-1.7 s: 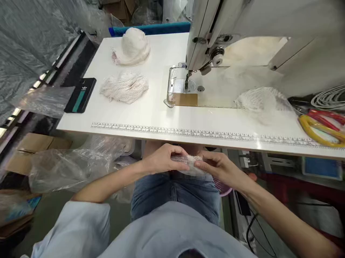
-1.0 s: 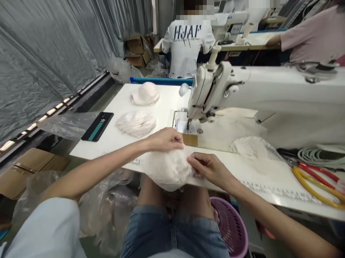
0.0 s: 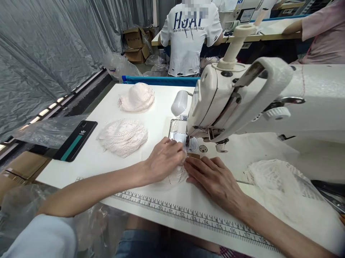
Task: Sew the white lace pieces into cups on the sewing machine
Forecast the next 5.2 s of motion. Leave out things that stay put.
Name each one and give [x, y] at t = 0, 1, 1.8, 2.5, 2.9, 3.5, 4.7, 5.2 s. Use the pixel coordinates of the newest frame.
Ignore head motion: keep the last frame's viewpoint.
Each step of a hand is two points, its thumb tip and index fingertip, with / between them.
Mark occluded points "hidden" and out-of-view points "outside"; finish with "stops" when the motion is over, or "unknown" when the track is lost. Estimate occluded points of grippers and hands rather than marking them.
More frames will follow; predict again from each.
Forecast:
white lace cup piece: [174, 172] [177, 144] [177, 137] [149, 173] [156, 188] outside outside outside
left hand: [181, 156]/[181, 158] [180, 153]/[181, 159] [179, 144]/[182, 148] [151, 178]/[149, 175] [143, 239]/[151, 201] outside outside/[172, 257] [160, 244]/[160, 256]
right hand: [189, 174]/[184, 164] [190, 172]/[187, 161] [188, 171]/[186, 155] [156, 191]/[158, 167] [154, 240]/[153, 204] outside outside outside

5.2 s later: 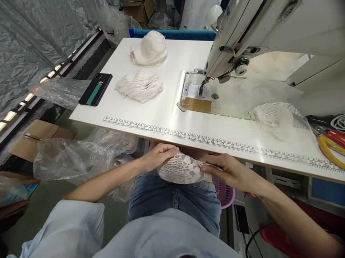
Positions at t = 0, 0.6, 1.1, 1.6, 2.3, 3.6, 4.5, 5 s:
white lace cup piece: [182, 169] [186, 172] [186, 169] [185, 165] [182, 166] [184, 96] [180, 91] [179, 93]
left hand: [181, 149]/[180, 160] [192, 166]/[189, 165] [194, 172]/[188, 165] [184, 147]/[188, 157] [186, 161]/[179, 162] [197, 70]/[195, 82] [191, 92]/[199, 93] [198, 100]/[200, 93]
right hand: [202, 168]/[197, 172] [196, 167]/[195, 171] [193, 167]/[199, 170] [194, 170]/[195, 173] [194, 170]/[196, 171] [212, 100]/[200, 100] [215, 103]/[205, 104] [212, 107]/[205, 109]

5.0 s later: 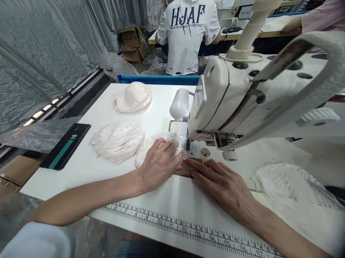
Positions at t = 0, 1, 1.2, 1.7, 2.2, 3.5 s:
white lace cup piece: [159, 151] [162, 145] [161, 145] [162, 146] [163, 146] [164, 142]
left hand: [181, 163]/[184, 152] [181, 161]/[187, 149] [181, 161]/[187, 149] [180, 162]/[187, 162] [179, 161]/[191, 160] [179, 154]/[187, 154]
right hand: [200, 176]/[191, 175] [195, 173]/[190, 168] [195, 172]/[190, 168] [195, 175]/[190, 170] [196, 175]/[190, 171] [195, 168]/[190, 165]

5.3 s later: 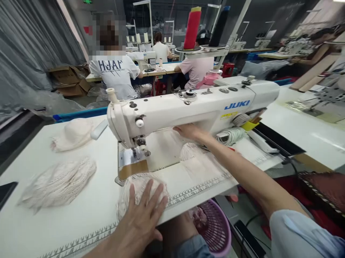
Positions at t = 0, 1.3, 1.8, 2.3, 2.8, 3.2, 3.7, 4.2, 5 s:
white lace cup piece: [142, 195] [146, 203] [136, 218] [133, 235] [128, 242] outside outside outside [142, 173]
sheer white mesh piece: [181, 143] [170, 226] [146, 219] [140, 239] outside outside outside outside [146, 184]
left hand: [161, 235]/[167, 197] [159, 198]/[153, 171] [131, 206]/[134, 208] [123, 209]/[130, 217] [124, 213]/[130, 218] [133, 249]/[146, 237] outside [126, 256]/[134, 253] [121, 165]/[129, 166]
right hand: [174, 130]/[170, 130] [146, 183]/[150, 184] [143, 188]/[146, 187] [137, 215]/[141, 201] outside [134, 243]/[143, 239] [135, 251]/[143, 244] [143, 255]/[158, 249] [146, 158]/[152, 158]

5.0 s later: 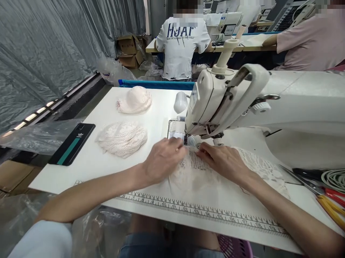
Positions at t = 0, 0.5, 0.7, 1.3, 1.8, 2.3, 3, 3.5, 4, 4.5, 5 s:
white lace cup piece: [191, 165] [186, 162] [185, 156] [184, 152] [184, 149] [188, 148] [187, 147] [187, 146] [187, 144] [183, 135] [183, 138]
sheer white mesh piece: [195, 179] [190, 175] [189, 166] [187, 157] [188, 154] [193, 149] [192, 148] [192, 147] [193, 145] [187, 138] [187, 140]
left hand: [175, 147]/[180, 151] [174, 153]/[183, 151] [174, 147]/[182, 143] [176, 145]/[179, 139] [177, 141]/[180, 138] [187, 156]/[183, 155] [179, 152]/[180, 157] [182, 157]/[184, 160] [183, 158]/[186, 160] [183, 147]/[188, 146] [181, 152]/[182, 157]
right hand: [199, 150]/[203, 153] [194, 160]/[191, 155] [196, 154]/[192, 148] [194, 150]/[190, 141] [195, 149]/[190, 139] [193, 158]/[192, 158] [196, 161]/[190, 161] [195, 163]/[188, 164] [190, 167]/[188, 162] [191, 157]/[190, 146] [193, 160]/[191, 157]

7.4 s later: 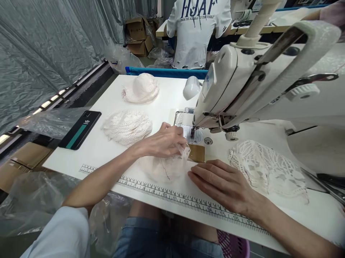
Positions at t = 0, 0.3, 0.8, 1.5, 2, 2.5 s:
white lace cup piece: [164, 163] [164, 164] [169, 166] [173, 167] [167, 170] [172, 175]
sheer white mesh piece: [168, 168] [168, 169] [172, 172] [177, 173] [172, 176] [175, 182]
left hand: [183, 151]/[182, 153] [188, 159]/[175, 150] [190, 149]/[182, 148] [194, 151]/[190, 146] [186, 147]/[179, 149] [185, 152]/[178, 152]
right hand: [199, 177]/[190, 176] [202, 179]/[193, 181] [203, 173]/[199, 181] [212, 171]/[199, 169] [207, 177]/[199, 176] [208, 178]/[199, 178]

